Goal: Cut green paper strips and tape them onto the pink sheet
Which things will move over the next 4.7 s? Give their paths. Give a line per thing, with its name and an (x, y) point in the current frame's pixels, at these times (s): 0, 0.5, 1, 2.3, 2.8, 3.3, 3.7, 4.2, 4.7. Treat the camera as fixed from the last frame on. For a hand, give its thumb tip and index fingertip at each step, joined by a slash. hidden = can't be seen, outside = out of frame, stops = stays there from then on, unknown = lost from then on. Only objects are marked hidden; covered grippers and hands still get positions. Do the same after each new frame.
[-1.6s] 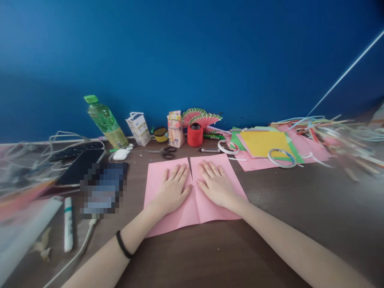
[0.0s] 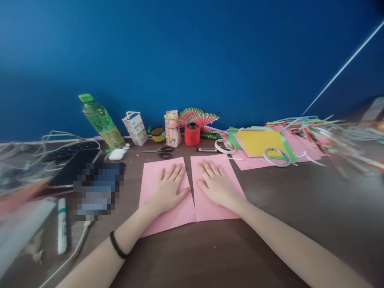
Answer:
pink paper half-sheet: (166, 197) (166, 196) hidden (152, 195) (149, 186) (149, 188) (149, 189) (147, 191) (145, 191)
right hand: (199, 180)/(199, 165) (199, 180)/(199, 164) (200, 179)/(200, 164) (196, 186)/(192, 171) (196, 188)/(189, 175) stops

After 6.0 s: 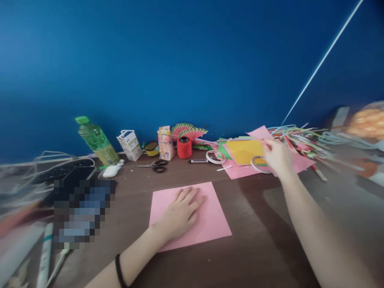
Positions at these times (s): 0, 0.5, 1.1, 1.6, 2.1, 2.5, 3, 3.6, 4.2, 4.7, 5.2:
pink paper half-sheet: (280, 150) (277, 160) (273, 165) stops
green paper sheet: (223, 149) (223, 149) (223, 149) (223, 149) (223, 149) (223, 149) (223, 149) (222, 151) (221, 145) (188, 172) (147, 159)
small white strip: (224, 168) (224, 168) (225, 166) (264, 156) hidden hidden hidden hidden hidden hidden hidden
left hand: (192, 211)/(204, 198) (203, 219)/(207, 195) unknown
right hand: (265, 142)/(261, 138) (253, 159)/(249, 153) (232, 166)/(233, 167) (266, 155)/(266, 153) (235, 162)/(230, 160) (237, 163)/(232, 157) (229, 159)/(229, 162) (226, 150)/(224, 148) (231, 142)/(229, 139) (214, 148)/(207, 144) (172, 162)/(165, 162)

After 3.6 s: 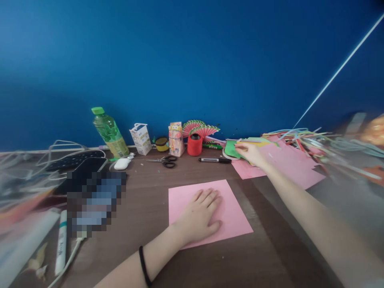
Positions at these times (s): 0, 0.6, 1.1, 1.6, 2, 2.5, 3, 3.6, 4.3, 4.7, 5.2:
green paper sheet: (234, 149) (237, 142) (213, 166) (163, 152) (153, 149) (139, 156) (148, 159) (162, 169) (178, 159) (176, 159) (153, 142)
black-handled scissors: (164, 161) (164, 161) (164, 161) (166, 163) (168, 165) (170, 167) (186, 172) (191, 162) (195, 159) (207, 153) (195, 172)
right hand: (237, 149)/(235, 147) (244, 140)/(242, 138) (235, 143)/(227, 140) (183, 158)/(175, 157) (173, 168)/(170, 164) (173, 172)/(171, 166) (195, 176)/(190, 173) (196, 170)/(190, 156) (187, 168)/(191, 152) (198, 167)/(203, 158) (188, 183)/(193, 180)

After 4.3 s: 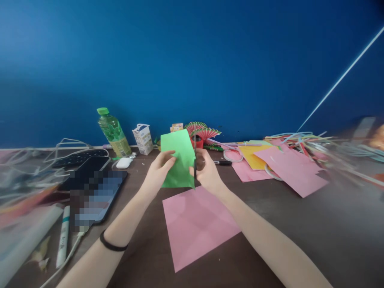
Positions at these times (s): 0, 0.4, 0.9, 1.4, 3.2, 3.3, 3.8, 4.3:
green paper sheet: (178, 160) (176, 160) (155, 143) (156, 143) hidden (157, 144) stops
black-handled scissors: (195, 160) (208, 154) (195, 172) stops
left hand: (174, 157)/(173, 153) (163, 159)/(164, 156) (141, 148)/(138, 144) (143, 148)/(139, 145) unknown
right hand: (187, 169)/(192, 153) (197, 168)/(202, 159) (187, 184)/(193, 181) (186, 181)/(192, 180) (186, 181)/(196, 182) stops

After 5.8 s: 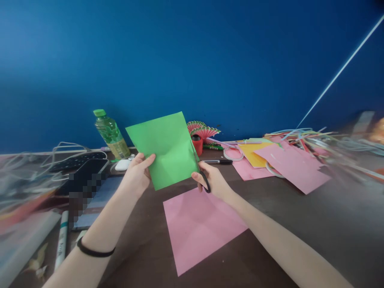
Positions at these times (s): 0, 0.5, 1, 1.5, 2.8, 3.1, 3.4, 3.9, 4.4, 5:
green paper sheet: (166, 150) (165, 149) (166, 150) (166, 151) (175, 157) (178, 158) (179, 159) (179, 159) (178, 160) (182, 165)
black-handled scissors: (199, 166) (199, 166) (199, 166) (199, 166) (204, 161) (204, 160) (205, 160) (205, 160) (204, 160) (211, 156)
left hand: (155, 156)/(151, 153) (155, 156)/(151, 152) (156, 157)/(152, 152) (156, 157)/(153, 153) (165, 160)/(164, 153) (168, 161)/(167, 156) (168, 161)/(168, 155) (169, 161)/(169, 156) (168, 161)/(168, 156) (173, 164)/(173, 158)
right hand: (190, 174)/(199, 176) (190, 177)/(200, 176) (191, 175)/(200, 176) (190, 177)/(201, 177) (195, 166)/(201, 171) unknown

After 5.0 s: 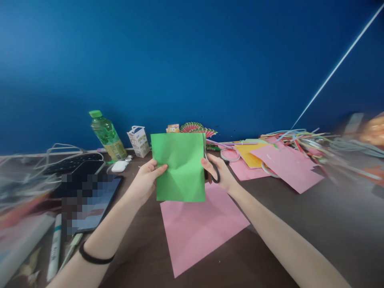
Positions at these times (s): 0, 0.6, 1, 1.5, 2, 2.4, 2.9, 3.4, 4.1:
green paper sheet: (179, 166) (179, 168) (182, 168) (181, 167) (186, 172) (191, 180) (167, 165) (170, 169) (170, 170)
black-handled scissors: (207, 157) (207, 157) (207, 157) (208, 157) (200, 165) (212, 156) (206, 162) (200, 169) (199, 169)
left hand: (170, 166)/(170, 159) (171, 166)/(171, 160) (172, 167)/(172, 161) (171, 167)/(170, 161) (181, 174)/(177, 170) (179, 168)/(173, 154) (152, 153)/(148, 150) (156, 155)/(153, 152) (157, 156)/(154, 152)
right hand: (200, 160)/(203, 168) (197, 162)/(203, 167) (198, 161)/(198, 165) (199, 159)/(202, 167) (187, 172)/(192, 168) (200, 162)/(195, 159) unknown

